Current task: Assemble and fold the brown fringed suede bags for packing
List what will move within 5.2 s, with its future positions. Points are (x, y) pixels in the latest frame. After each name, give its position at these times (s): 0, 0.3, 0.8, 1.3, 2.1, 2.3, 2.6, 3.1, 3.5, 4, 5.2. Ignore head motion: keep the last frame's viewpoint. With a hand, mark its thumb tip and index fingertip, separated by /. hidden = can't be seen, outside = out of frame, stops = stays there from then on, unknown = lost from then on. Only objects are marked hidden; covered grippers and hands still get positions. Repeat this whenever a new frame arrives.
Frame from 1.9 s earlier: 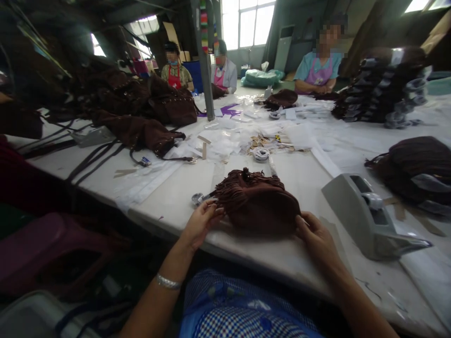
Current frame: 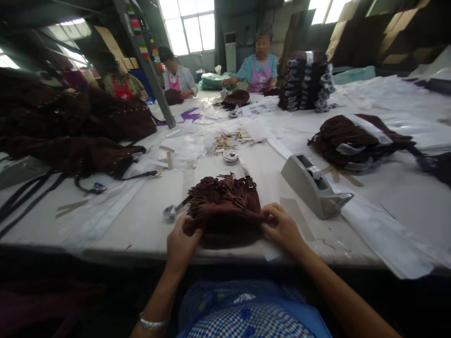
left hand: (203, 224)/(194, 220) (206, 225)/(197, 211) (198, 229)/(196, 229) (200, 222)/(202, 222) (206, 223)/(200, 212) (206, 222)/(203, 215) (202, 222)/(198, 210) (225, 254)/(228, 236) (225, 221)/(224, 207) (227, 238)/(237, 227) (227, 251)/(238, 242)
right hand: (262, 221)/(262, 219) (259, 218)/(259, 212) (256, 218)/(260, 218) (262, 218)/(258, 214) (261, 217)/(257, 204) (259, 215)/(251, 208) (261, 215)/(255, 206) (242, 252)/(236, 229) (240, 252)/(235, 227) (262, 224)/(253, 218) (238, 216)/(225, 204)

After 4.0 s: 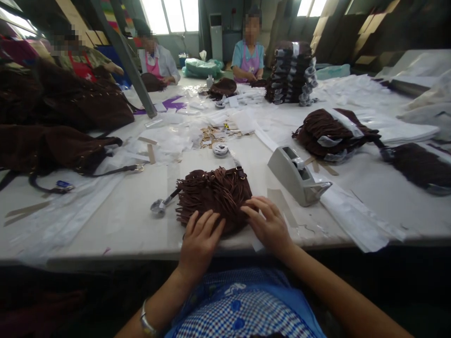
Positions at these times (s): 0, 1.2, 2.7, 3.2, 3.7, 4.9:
left hand: (217, 232)/(226, 221) (217, 245)/(228, 236) (193, 203)/(194, 204) (203, 200)/(195, 201) (186, 211)/(184, 207) (181, 219)/(179, 210)
right hand: (251, 215)/(242, 210) (227, 210)/(214, 198) (229, 189)/(213, 195) (229, 187)/(226, 198) (262, 180)/(253, 182) (260, 209)/(257, 206)

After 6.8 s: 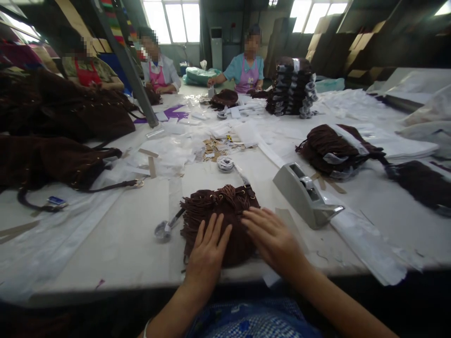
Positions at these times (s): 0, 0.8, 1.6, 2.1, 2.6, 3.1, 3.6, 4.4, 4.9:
brown fringed suede bag: (224, 223) (219, 225) (208, 216) (220, 224) (226, 224) (225, 221) (224, 222) (223, 222) (221, 223)
left hand: (221, 242)/(230, 226) (208, 252)/(203, 227) (208, 201)/(206, 186) (189, 209)/(193, 202) (206, 196)/(211, 191) (206, 186)/(204, 187) (211, 188)/(211, 191) (203, 195)/(201, 205) (172, 182)/(174, 189)
right hand: (254, 230)/(243, 220) (232, 209)/(224, 201) unknown

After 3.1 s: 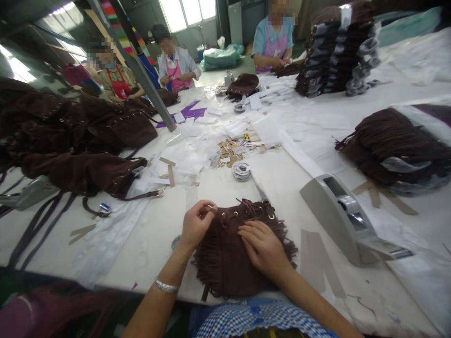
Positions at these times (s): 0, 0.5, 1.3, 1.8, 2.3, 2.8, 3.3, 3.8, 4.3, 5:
brown fringed suede bag: (236, 250) (236, 250) (234, 251) (231, 252) (233, 257) (223, 253) (228, 250) (231, 242) (233, 255) (233, 248)
left hand: (216, 208)/(215, 207) (220, 213)/(221, 214) (211, 222)/(211, 231) (180, 207)/(184, 212) (203, 216)/(205, 210) (172, 212)/(173, 206) (206, 229)/(213, 227) (222, 285)/(228, 258) (214, 303)/(220, 283) (189, 276)/(205, 253)
right hand: (246, 238)/(237, 234) (243, 237)/(230, 220) (241, 235)/(233, 224) (241, 234)/(233, 225) (201, 235)/(202, 214) (225, 206)/(222, 201) (233, 247)/(226, 239) (238, 270)/(229, 249) (271, 292)/(259, 279) (305, 266)/(289, 257)

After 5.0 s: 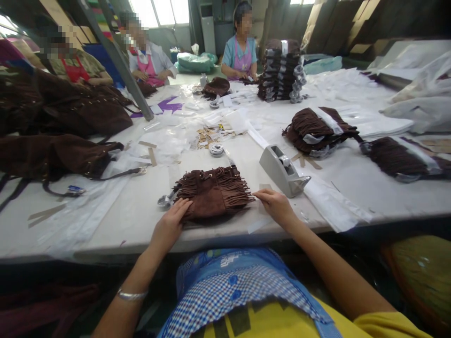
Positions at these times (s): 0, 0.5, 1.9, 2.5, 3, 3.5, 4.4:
left hand: (177, 221)/(190, 202) (210, 207)/(212, 198) (214, 218)/(224, 206) (217, 225)/(228, 210) (214, 223)/(216, 214) (215, 204)/(207, 184) (219, 195)/(225, 185)
right hand: (260, 197)/(250, 194) (222, 233)/(215, 219) (247, 199)/(235, 187) (256, 194)/(243, 196) (217, 200)/(218, 188) (216, 190)/(218, 179) (229, 172)/(228, 162)

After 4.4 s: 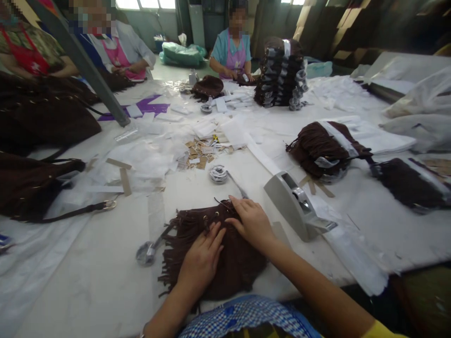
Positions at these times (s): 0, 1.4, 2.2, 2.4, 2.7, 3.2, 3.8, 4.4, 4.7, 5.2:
brown fringed suede bag: (218, 252) (222, 237) (220, 250) (219, 246) (219, 245) (216, 247) (217, 251) (215, 246) (215, 244) (222, 239)
left hand: (219, 246)/(226, 229) (220, 249)/(232, 233) (218, 247)/(226, 230) (218, 248)/(227, 231) (218, 248)/(228, 230) (207, 243)/(212, 237) (228, 216)/(227, 212) (228, 205)/(236, 208) (234, 213)/(230, 211) (230, 211)/(229, 214)
right hand: (231, 214)/(230, 198) (252, 226)/(249, 225) (237, 211)/(234, 211) (238, 207)/(237, 208) (241, 199)/(242, 203) (227, 233)/(216, 225) (246, 217)/(239, 203) (238, 234)/(231, 230) (237, 236)/(230, 226) (244, 221)/(248, 209)

